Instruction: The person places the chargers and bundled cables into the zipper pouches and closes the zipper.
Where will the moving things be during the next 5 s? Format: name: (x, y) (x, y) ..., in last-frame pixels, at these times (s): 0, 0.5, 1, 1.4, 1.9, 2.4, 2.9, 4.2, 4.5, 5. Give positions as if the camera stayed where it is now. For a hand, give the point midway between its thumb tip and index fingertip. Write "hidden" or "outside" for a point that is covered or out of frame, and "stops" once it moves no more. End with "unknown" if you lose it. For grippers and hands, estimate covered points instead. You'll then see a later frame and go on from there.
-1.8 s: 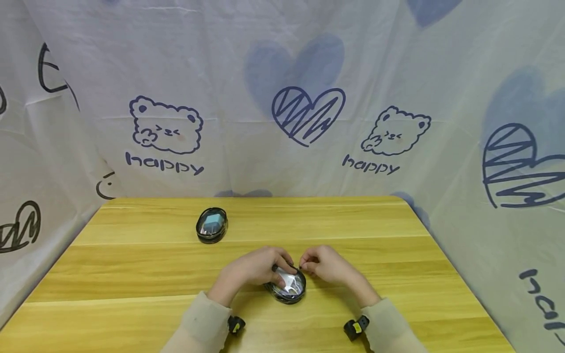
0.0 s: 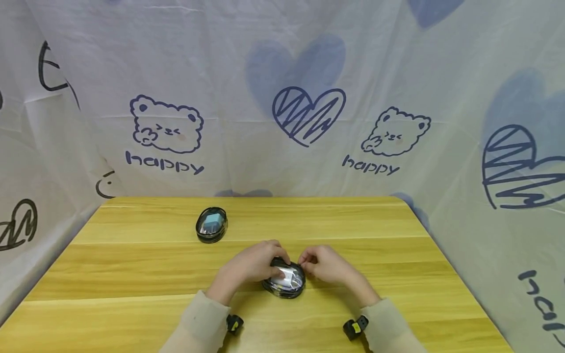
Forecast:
left hand: (285, 266) (289, 274) (288, 274) (288, 271) (290, 278) (290, 276) (290, 276) stops

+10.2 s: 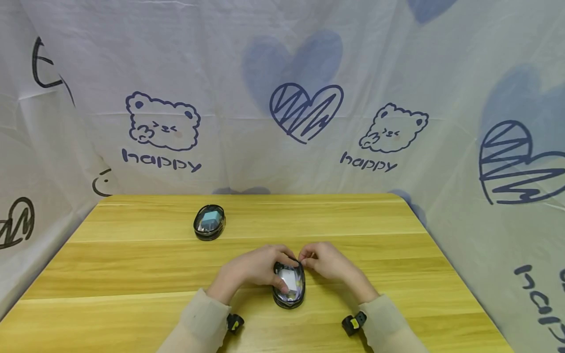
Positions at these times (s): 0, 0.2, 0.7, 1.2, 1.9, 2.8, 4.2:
black oval zipper pouch with white charger: (289, 283) (289, 284) (290, 283) (290, 283) (290, 283) (289, 280) (281, 259)
left hand: (292, 273) (292, 273) (291, 273) (293, 272) (290, 275) (282, 261) (269, 247)
right hand: (298, 257) (298, 260) (301, 261) (299, 258) (300, 263) (296, 262) (285, 247)

